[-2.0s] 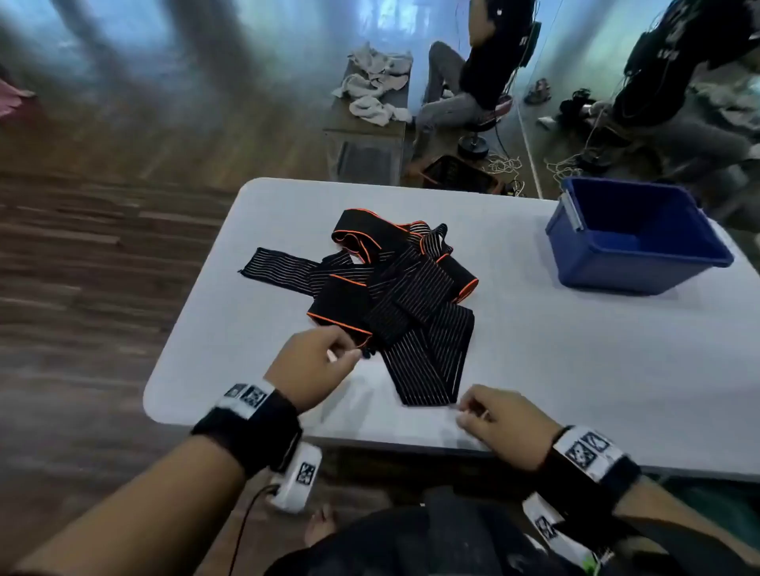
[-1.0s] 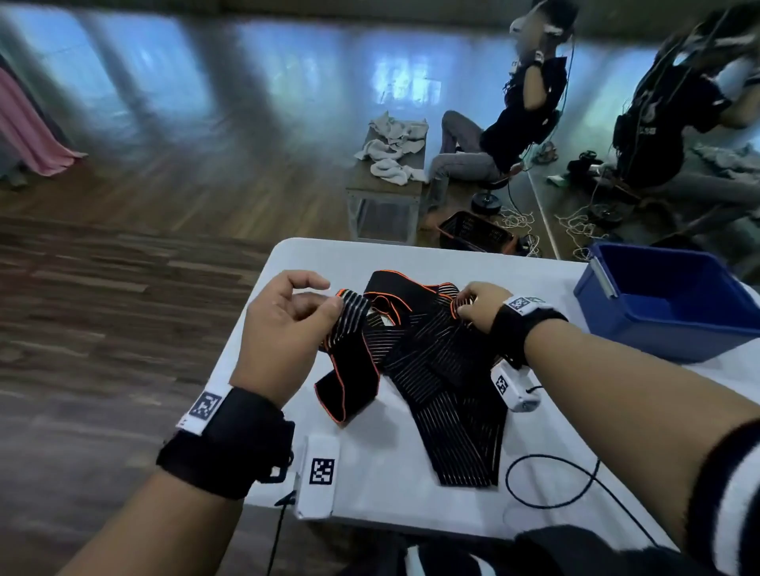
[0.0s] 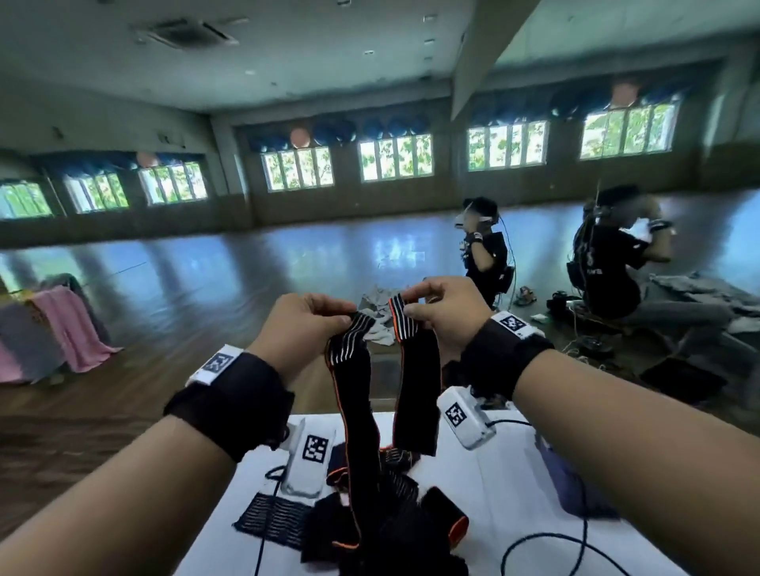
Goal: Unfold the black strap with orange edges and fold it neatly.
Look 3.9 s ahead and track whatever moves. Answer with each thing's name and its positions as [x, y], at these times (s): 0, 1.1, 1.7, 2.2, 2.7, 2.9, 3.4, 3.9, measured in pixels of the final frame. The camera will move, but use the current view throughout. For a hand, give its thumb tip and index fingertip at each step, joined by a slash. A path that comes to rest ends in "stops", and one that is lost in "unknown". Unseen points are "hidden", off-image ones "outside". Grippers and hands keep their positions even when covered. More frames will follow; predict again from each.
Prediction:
black strap with orange edges: [357, 433] [566, 411] [574, 375] [549, 366] [552, 388] [543, 397] [526, 401] [518, 515]
black strap with orange edges: [416, 380] hidden [448, 515] stops
left hand: [346, 324]/[356, 313] [529, 281]/[522, 264] [540, 270]/[546, 254] [529, 312]/[513, 312] [537, 352]/[536, 305] [532, 357]/[533, 309] [509, 372]/[518, 327] [490, 447]/[493, 412]
right hand: [405, 315]/[403, 305] [559, 301]/[571, 286] [582, 307]/[592, 302] [577, 295]/[595, 288] [565, 316]/[565, 297] [556, 322]/[563, 308] [517, 481]/[521, 448] [537, 561]/[541, 540]

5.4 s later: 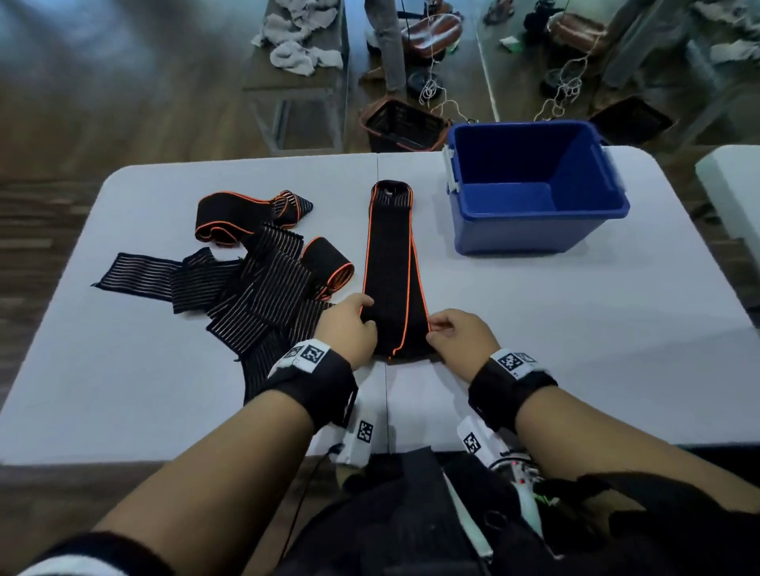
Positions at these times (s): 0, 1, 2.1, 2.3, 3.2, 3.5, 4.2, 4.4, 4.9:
black strap with orange edges: [392, 273] [398, 279] [403, 278] [403, 278] [403, 278] [406, 283] [412, 301] stops
left hand: [369, 322]/[371, 302] [386, 375]/[389, 333] [385, 329]/[382, 324] [387, 331]/[379, 321] [385, 346]/[387, 323] [386, 337]/[386, 337] [396, 346]/[394, 332] stops
right hand: [429, 336]/[425, 324] [431, 375]/[418, 338] [421, 341]/[433, 322] [422, 339]/[431, 325] [425, 345]/[419, 326] [426, 330]/[429, 332] [429, 343]/[433, 327] [427, 372]/[432, 326] [427, 336]/[433, 345]

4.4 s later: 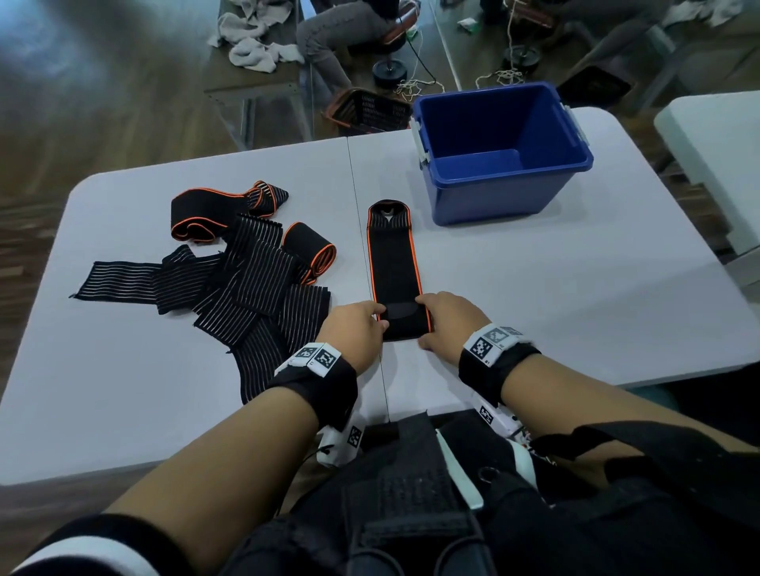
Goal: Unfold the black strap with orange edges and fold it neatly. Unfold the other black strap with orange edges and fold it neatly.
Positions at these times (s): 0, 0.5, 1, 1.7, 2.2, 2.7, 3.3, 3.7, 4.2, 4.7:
black strap with orange edges: [394, 273] [394, 268] [392, 281] [393, 274] [400, 271] [462, 252] [524, 247] [488, 242] stops
left hand: [383, 316]/[383, 303] [382, 316]/[384, 303] [383, 310]/[375, 335] [369, 331]/[382, 297] [376, 286]/[366, 289] [430, 275]/[422, 268] [450, 281]/[445, 270] [327, 321]/[319, 309] [277, 353]/[265, 348] [283, 333]/[275, 333]
right hand: [418, 340]/[418, 297] [415, 306]/[421, 313] [411, 298]/[436, 323] [423, 327]/[414, 291] [416, 281]/[431, 283] [473, 276]/[477, 264] [505, 263]/[501, 251] [383, 278]/[377, 272] [320, 266]/[300, 232] [331, 285]/[322, 251]

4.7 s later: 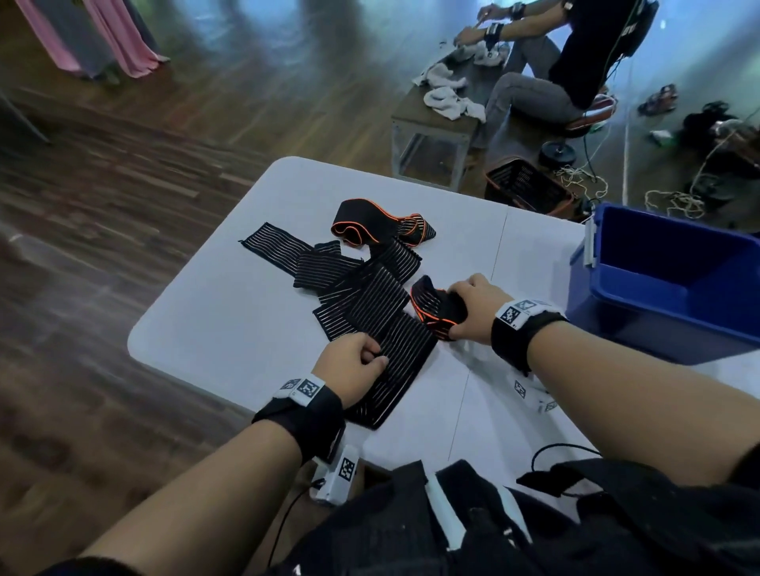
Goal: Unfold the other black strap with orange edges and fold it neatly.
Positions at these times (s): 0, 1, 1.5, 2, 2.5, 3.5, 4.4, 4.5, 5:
black strap with orange edges: [437, 308] [485, 245] [544, 228] [542, 213] [572, 205] [534, 230] [483, 347] [485, 345] [488, 340]
left hand: [385, 356]/[377, 351] [515, 193]/[539, 169] [552, 128]/[565, 106] [579, 87]/[590, 70] [566, 145]/[547, 125] [531, 194]/[548, 148] [481, 287]/[493, 270] [483, 286]/[490, 269] [441, 377]/[464, 386]
right hand: [444, 335]/[448, 300] [527, 209]/[533, 177] [570, 150]/[571, 137] [580, 180]/[578, 168] [639, 142]/[627, 142] [509, 327]/[517, 298] [480, 420]/[497, 397] [475, 419]/[493, 399] [474, 448]/[484, 399]

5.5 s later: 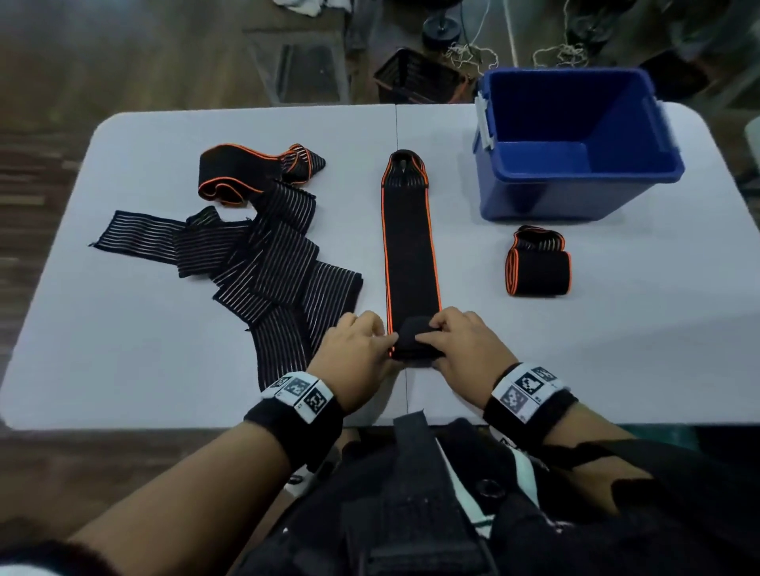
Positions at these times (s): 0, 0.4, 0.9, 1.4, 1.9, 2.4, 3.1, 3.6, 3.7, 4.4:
left hand: [401, 360]/[391, 343] [398, 330]/[381, 354] [401, 332]/[395, 320] [388, 340]/[392, 329] [401, 312]/[374, 282] [403, 312]/[394, 300] [402, 307]/[395, 298] [401, 298]/[371, 320] [400, 299]/[374, 314] [408, 324]/[394, 274]
right hand: [434, 361]/[418, 336] [426, 335]/[437, 303] [427, 333]/[431, 318] [431, 341]/[428, 316] [440, 308]/[443, 307] [443, 307]/[438, 298] [439, 304]/[436, 311] [436, 297]/[456, 321] [433, 297]/[453, 320] [431, 320]/[432, 284]

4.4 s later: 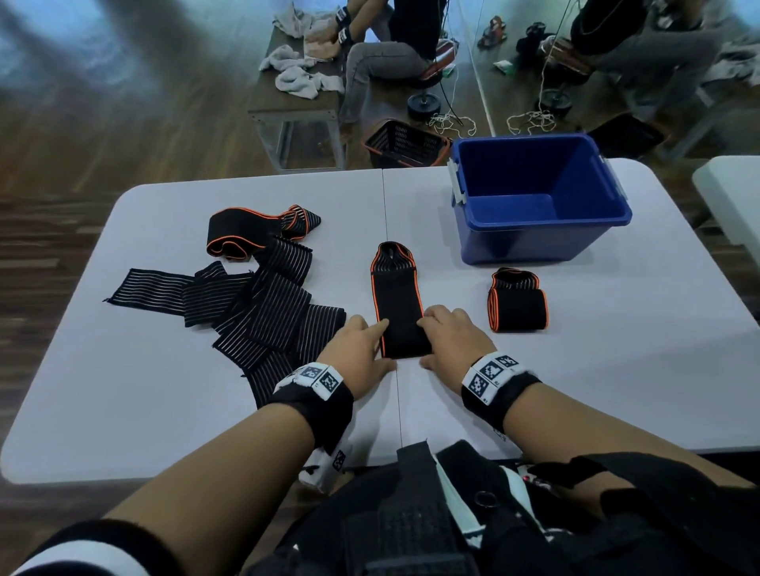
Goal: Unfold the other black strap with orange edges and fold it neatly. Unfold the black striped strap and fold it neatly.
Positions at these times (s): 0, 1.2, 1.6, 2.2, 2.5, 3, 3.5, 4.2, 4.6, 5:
black strap with orange edges: [518, 302] [518, 302] [518, 302] [518, 302] [523, 299] [545, 303] [587, 304] [591, 292] stops
black strap with orange edges: [399, 302] [398, 319] [402, 314] [426, 309] [450, 307] [483, 307] [511, 306] [509, 284] stops
black striped strap: [294, 349] [294, 349] [294, 349] [294, 349] [294, 349] [294, 349] [294, 349] [294, 349] [303, 374] [293, 395]
left hand: [399, 362]/[385, 316] [381, 333]/[369, 329] [381, 335]/[369, 315] [405, 321]/[399, 302] [435, 323]/[435, 301] [470, 322]/[470, 300] [504, 322]/[497, 296] [376, 338]/[362, 329] [300, 408]/[269, 396] [269, 415]/[261, 387]
right hand: [420, 357]/[420, 323] [414, 335]/[427, 325] [416, 322]/[436, 351] [458, 317]/[468, 306] [532, 324]/[528, 297] [559, 325]/[550, 292] [610, 327]/[597, 291] [440, 321]/[435, 308] [359, 341]/[358, 333] [292, 364]/[300, 360]

